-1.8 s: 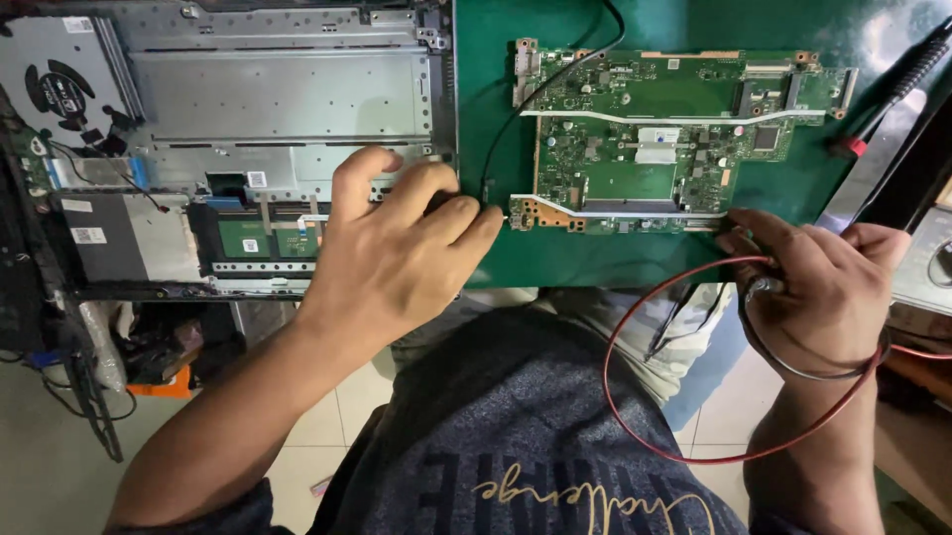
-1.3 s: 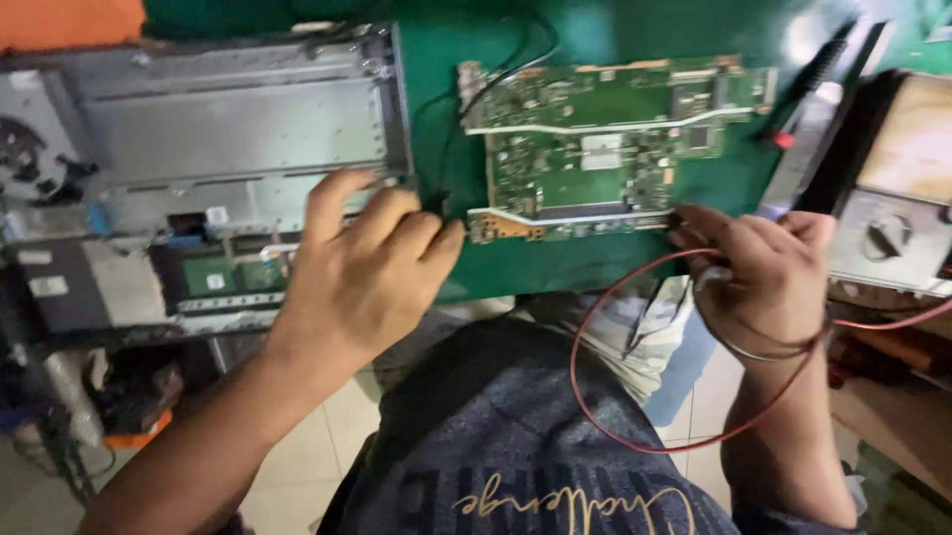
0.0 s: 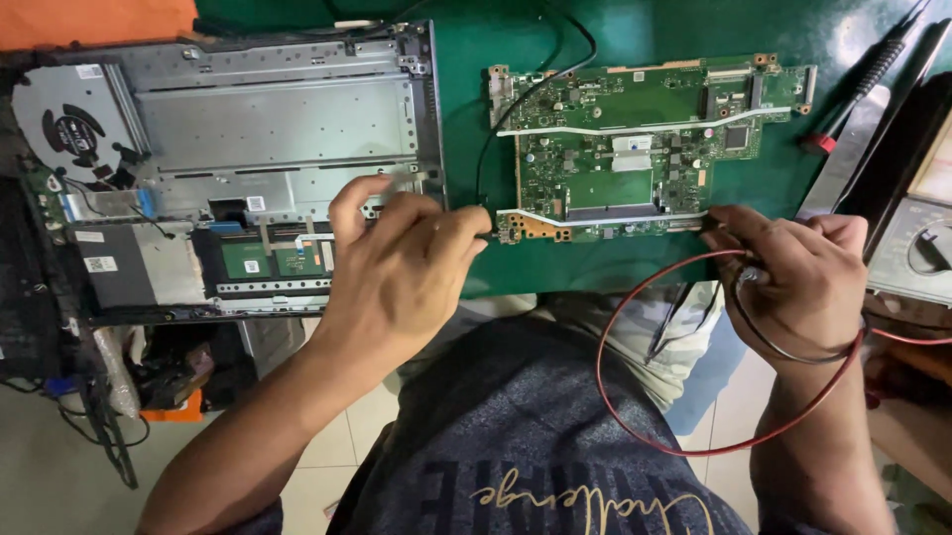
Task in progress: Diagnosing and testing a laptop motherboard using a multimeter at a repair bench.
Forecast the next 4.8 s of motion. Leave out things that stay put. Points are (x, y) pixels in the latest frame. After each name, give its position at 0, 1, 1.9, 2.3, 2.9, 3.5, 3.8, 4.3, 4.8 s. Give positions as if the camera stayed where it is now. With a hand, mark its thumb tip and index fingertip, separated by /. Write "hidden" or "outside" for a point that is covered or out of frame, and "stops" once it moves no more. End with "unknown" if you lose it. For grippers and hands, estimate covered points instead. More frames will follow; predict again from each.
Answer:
red multimeter probe with lead: (756, 265) (882, 432) (913, 403) outside outside outside outside outside (792, 450)
black multimeter probe with lead: (747, 278) (873, 457) (900, 419) outside outside outside outside outside (761, 446)
analog multimeter: (916, 201) (916, 201) (916, 201) (916, 201) (916, 201) (903, 180) (934, 179) stops
red-capped screwdriver and tweezers bunch: (870, 77) (924, 52) outside outside outside outside outside outside outside
flat metal spatula: (843, 156) (843, 156) (843, 156) (843, 156) (843, 156) (800, 229) (888, 262) hidden hidden
left hand: (480, 232)/(476, 232) (873, 140)/(917, 91) (923, 167)/(905, 187) outside outside/(927, 286) (798, 315)/(802, 309) (919, 376)/(923, 374) outside (732, 445)/(748, 413)
right hand: (739, 237)/(715, 218) (895, 360)/(877, 331) (889, 338)/outside outside outside outside outside outside (814, 481)/(727, 383)

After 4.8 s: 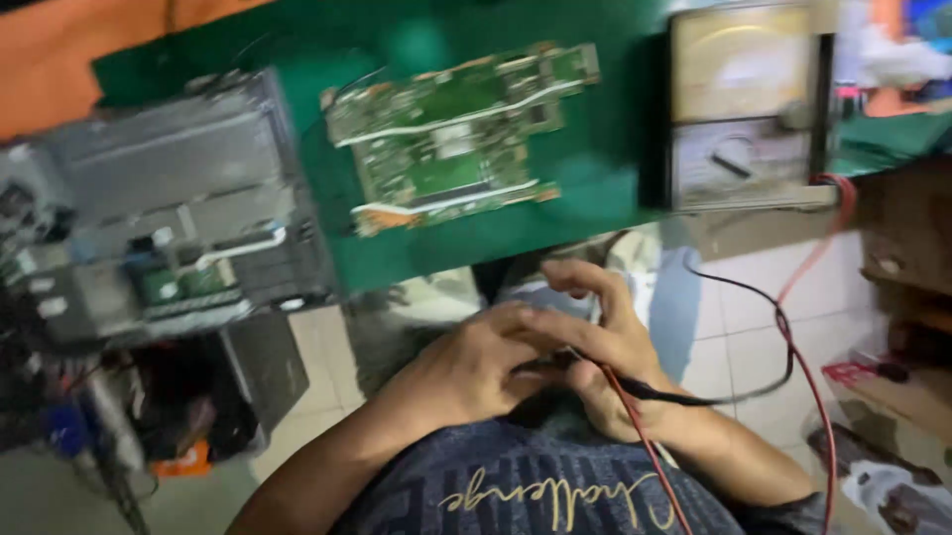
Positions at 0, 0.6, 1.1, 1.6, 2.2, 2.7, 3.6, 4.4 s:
red multimeter probe with lead: (580, 360) (345, 328) (495, 329) (634, 366) (416, 296) (410, 289) (424, 282) (413, 282)
black multimeter probe with lead: (573, 367) (504, 317) (370, 316) (302, 324) (295, 313) (297, 313) (314, 303) (305, 305)
left hand: (561, 375)/(578, 345) (366, 341)/(363, 319) (362, 331)/(397, 305) (330, 306)/(323, 290) (321, 279)/(331, 278) (324, 276)/(332, 281) (328, 281)/(345, 285) (327, 269)/(338, 279)
right hand: (587, 380)/(532, 312) (465, 327)/(465, 288) (454, 395)/(435, 323) (608, 405)/(599, 342) (391, 284)/(379, 268) (387, 277)/(374, 267) (402, 295)/(393, 274) (389, 275)/(380, 265)

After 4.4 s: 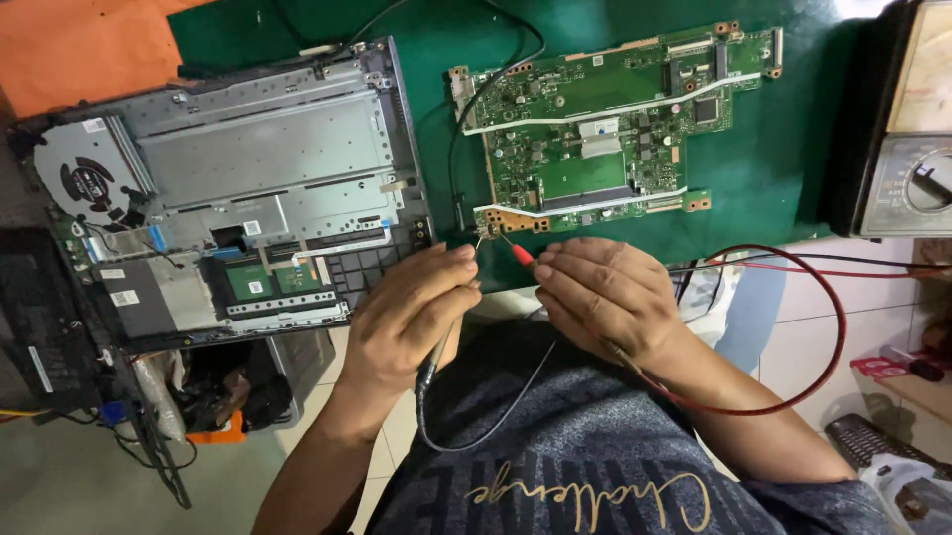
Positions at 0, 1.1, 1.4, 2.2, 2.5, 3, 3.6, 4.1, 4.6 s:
red multimeter probe with lead: (568, 299) outside outside (570, 301) (572, 300) (571, 299) (581, 301) stops
black multimeter probe with lead: (449, 320) (444, 312) (457, 306) (457, 309) (460, 307) (462, 305) (462, 312) stops
left hand: (475, 281)/(484, 291) (470, 318)/(471, 305) (481, 292)/(485, 286) (485, 270)/(484, 288) (486, 270)/(487, 287) (487, 280)/(494, 286) (485, 280)/(489, 287) (492, 265)/(493, 282) (498, 272)/(499, 281)
right hand: (537, 288)/(530, 277) outside outside/(912, 293) (540, 269)/(529, 256) (547, 269)/(528, 253) (544, 291)/(531, 253) (550, 294)/(531, 253) (540, 267)/(528, 250) (549, 286)/(536, 245)

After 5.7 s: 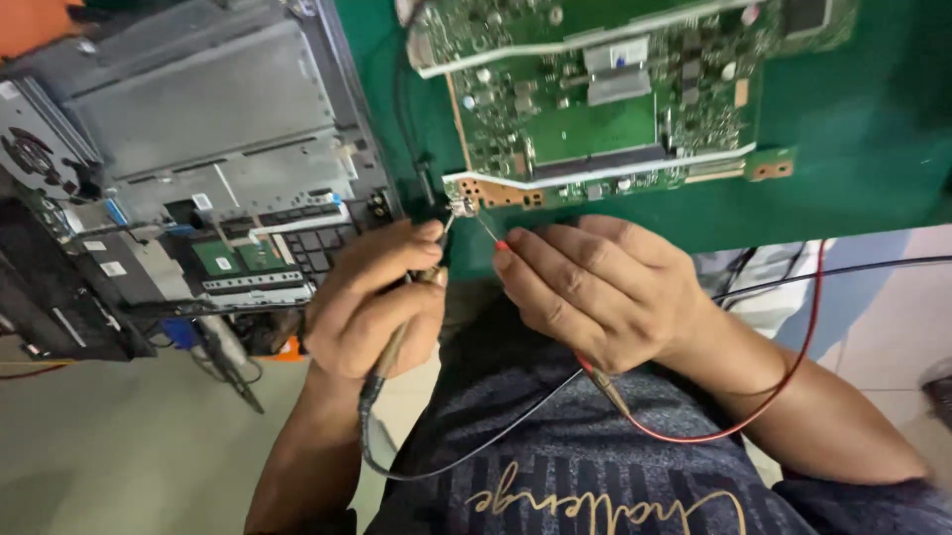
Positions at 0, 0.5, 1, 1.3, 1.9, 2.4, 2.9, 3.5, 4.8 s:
red multimeter probe with lead: (553, 315) (571, 305) (564, 306) (556, 309) (553, 315) (557, 339) (572, 339) (589, 292) (516, 321)
black multimeter probe with lead: (402, 324) (393, 318) (401, 317) (403, 315) (406, 323) (421, 342) (432, 315) (417, 258) (386, 318)
left hand: (441, 276)/(439, 293) (437, 267)/(423, 292) (436, 269)/(432, 287) (439, 268)/(435, 283) (443, 274)/(439, 283) (460, 286)/(464, 296) (460, 269)/(464, 286) (430, 273)/(437, 277) (417, 268)/(432, 277)
right hand: (505, 287)/(496, 258) (536, 265)/(512, 252) (539, 266)/(501, 242) (518, 258)/(494, 241) (500, 260)/(498, 240) (516, 310)/(513, 260) (528, 317)/(522, 252) (567, 269)/(540, 222) (468, 258)/(461, 242)

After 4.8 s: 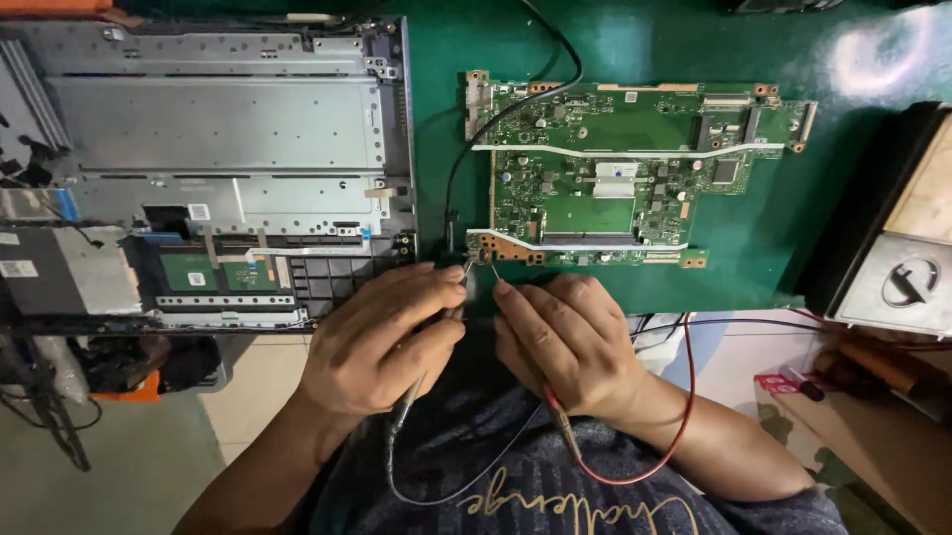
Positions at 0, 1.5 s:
red multimeter probe with lead: (535, 364) (677, 244)
right hand: (497, 311)/(494, 298) (616, 185)/(625, 131)

